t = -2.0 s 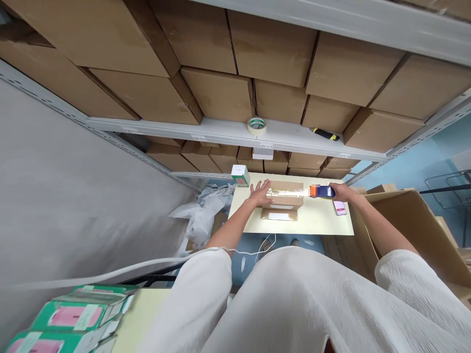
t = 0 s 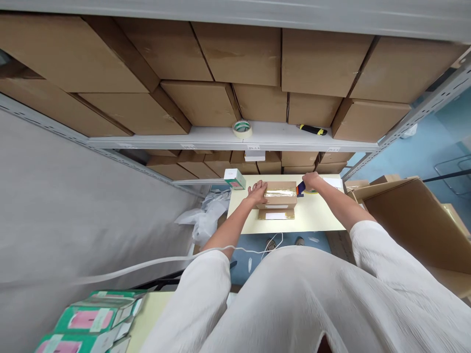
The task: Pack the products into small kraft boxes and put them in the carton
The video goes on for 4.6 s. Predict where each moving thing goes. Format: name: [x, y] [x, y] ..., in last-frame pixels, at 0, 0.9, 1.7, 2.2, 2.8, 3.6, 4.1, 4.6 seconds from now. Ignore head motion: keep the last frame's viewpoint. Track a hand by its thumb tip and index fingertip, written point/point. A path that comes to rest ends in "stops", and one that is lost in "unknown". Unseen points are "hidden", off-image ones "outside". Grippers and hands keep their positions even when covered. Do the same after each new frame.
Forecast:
small kraft cardboard box: [279, 199] [279, 199] [279, 198] [276, 199] [274, 199] [277, 190] [277, 194] [277, 190]
orange and blue tape dispenser: [302, 187] [311, 198] [317, 198] stops
left hand: [267, 203]/[268, 183] [267, 203]/[267, 183] [267, 203]/[266, 185] [269, 199]/[257, 183] [259, 189]/[259, 184] [265, 201]/[261, 196] [265, 198]/[261, 188] unknown
right hand: [310, 191]/[307, 186] [309, 200]/[315, 199] [315, 205]/[317, 201] [289, 191]/[298, 185] [293, 188]/[298, 183] [294, 198]/[298, 196] [296, 194]/[298, 191] [294, 186]/[299, 179]

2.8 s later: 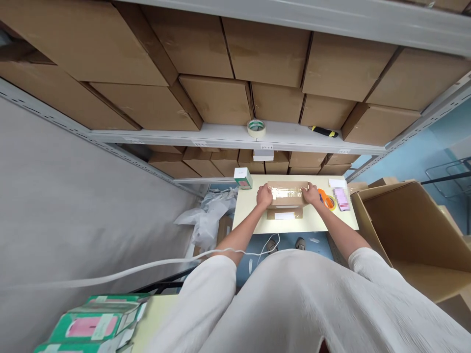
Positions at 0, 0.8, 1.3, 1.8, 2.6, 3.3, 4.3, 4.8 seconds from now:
small kraft cardboard box: [286, 198] [288, 188] [288, 193] [289, 189] [287, 189] [288, 191] [284, 184] [284, 181]
left hand: [269, 188]/[268, 183] [276, 200]/[272, 195] [275, 197]/[270, 188] unknown
right hand: [303, 188]/[307, 183] [305, 198]/[308, 195] [306, 193]/[307, 191] [305, 185]/[309, 179] [310, 186]/[309, 184] [303, 200]/[305, 190] [299, 194]/[300, 180] [302, 195]/[301, 188]

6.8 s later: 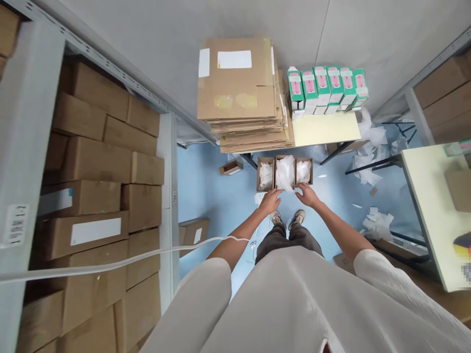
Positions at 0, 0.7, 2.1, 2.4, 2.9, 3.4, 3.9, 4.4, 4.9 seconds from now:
bunch of white packing paper: [303, 172] [303, 172] [301, 168] [308, 166] [360, 167] [434, 178] outside outside [469, 183]
left hand: [280, 198]/[284, 191] [296, 186]/[299, 182] [297, 180]/[300, 176] [305, 176]/[303, 169] [354, 170]/[350, 159] unknown
right hand: [298, 192]/[294, 186] [310, 182]/[309, 179] [305, 168]/[305, 168] [313, 166]/[313, 167] [365, 169]/[363, 170] unknown

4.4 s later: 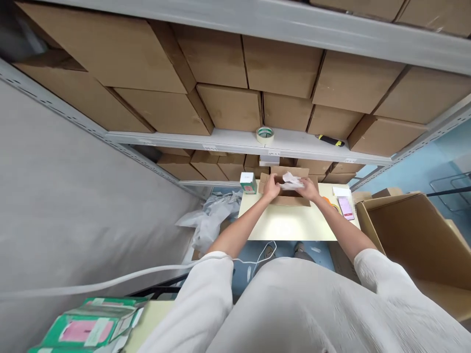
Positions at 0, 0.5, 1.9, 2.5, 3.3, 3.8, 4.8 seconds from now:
green and white product box: [248, 182] [248, 182] [244, 187] [274, 170] [291, 188] stops
bunch of white packing paper: [291, 182] [288, 190] [284, 193] [284, 193] hidden hidden hidden
left hand: [278, 184]/[279, 175] [269, 184]/[273, 178] [252, 190]/[252, 178] [268, 176]/[267, 159] [277, 190]/[281, 179] [270, 187]/[269, 177] [274, 193]/[273, 180]
right hand: [297, 189]/[296, 182] [296, 186]/[291, 184] [270, 184]/[265, 183] [280, 182]/[284, 165] [304, 193]/[303, 181] [314, 187]/[315, 180] [305, 184]/[307, 176]

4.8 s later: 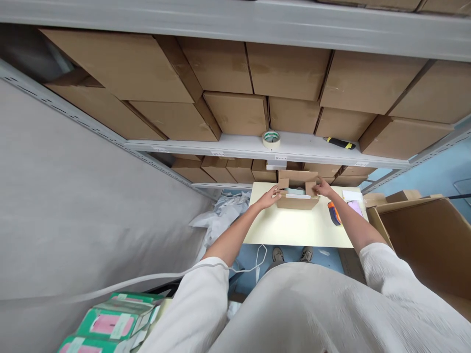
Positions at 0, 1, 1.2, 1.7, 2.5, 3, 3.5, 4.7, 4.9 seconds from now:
small kraft cardboard box: [297, 192] [297, 195] [296, 198] [296, 202] [297, 203] stops
orange and blue tape dispenser: [335, 213] [335, 213] [335, 213] [335, 213] [337, 212] [337, 211] [325, 192] [307, 196] [307, 196]
left hand: [280, 197]/[279, 185] [281, 194]/[281, 185] [281, 198]/[281, 188] [292, 208]/[295, 198] [294, 210]/[294, 199] [294, 209]/[294, 198] [294, 209]/[295, 198] [284, 197]/[287, 193] [291, 194]/[289, 192]

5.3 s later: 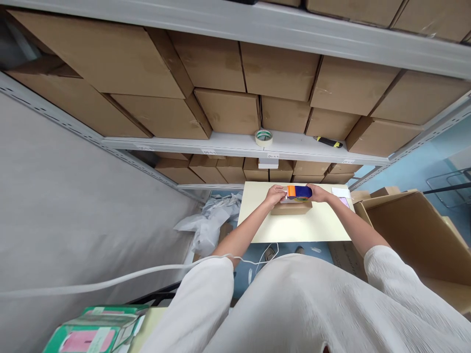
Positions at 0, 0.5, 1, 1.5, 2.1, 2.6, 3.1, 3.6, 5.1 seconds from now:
orange and blue tape dispenser: [300, 192] [297, 194] [297, 191] [289, 190] [288, 190] [288, 190] [288, 190] [287, 190] [326, 193]
left hand: [289, 193]/[283, 189] [283, 196]/[278, 186] [267, 194]/[259, 187] [264, 198]/[258, 191] [268, 198]/[264, 195] [270, 198]/[269, 198] [271, 198]/[269, 197] [276, 207]/[272, 204] [280, 207]/[276, 193]
right hand: [305, 201]/[305, 193] [306, 201]/[304, 195] [309, 199]/[307, 191] [299, 196]/[299, 188] [298, 196]/[299, 189] [297, 196]/[298, 189] [298, 196]/[298, 189] [298, 197]/[297, 190] [338, 198]/[334, 193]

